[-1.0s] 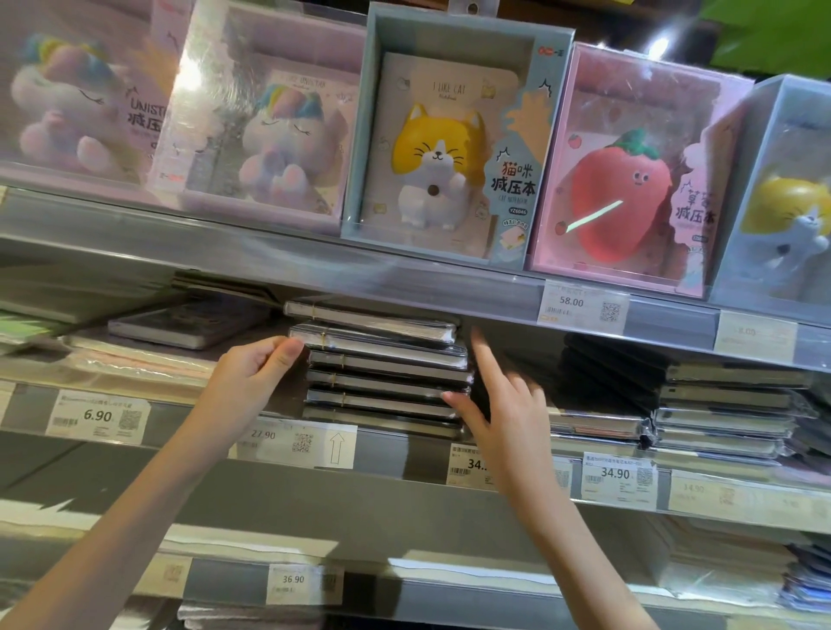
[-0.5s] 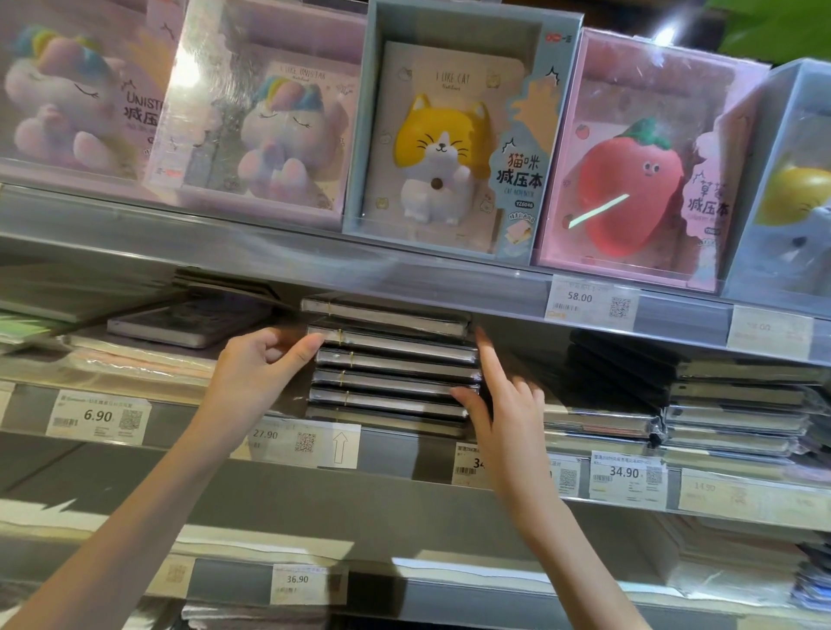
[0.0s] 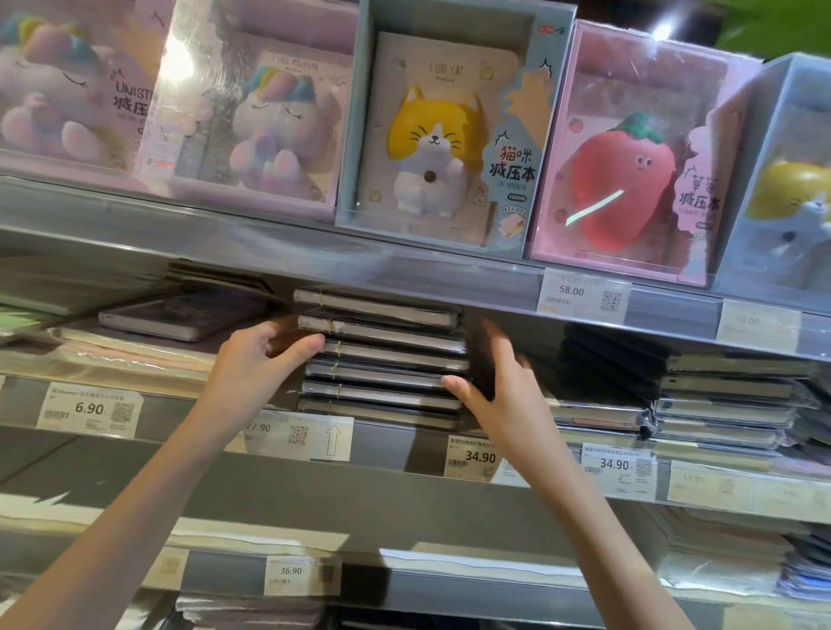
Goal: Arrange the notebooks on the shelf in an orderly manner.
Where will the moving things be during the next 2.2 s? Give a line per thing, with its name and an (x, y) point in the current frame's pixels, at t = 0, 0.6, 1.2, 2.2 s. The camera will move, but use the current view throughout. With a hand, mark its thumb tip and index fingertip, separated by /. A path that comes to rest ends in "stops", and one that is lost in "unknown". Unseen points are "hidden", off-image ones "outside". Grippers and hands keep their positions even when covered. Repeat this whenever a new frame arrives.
left hand: (325, 333)/(313, 323) (344, 358)/(307, 293) (338, 363)/(315, 297) (336, 379)/(307, 292)
right hand: (443, 374)/(478, 313) (430, 376)/(447, 306) (435, 382)/(460, 302) (439, 393)/(480, 312)

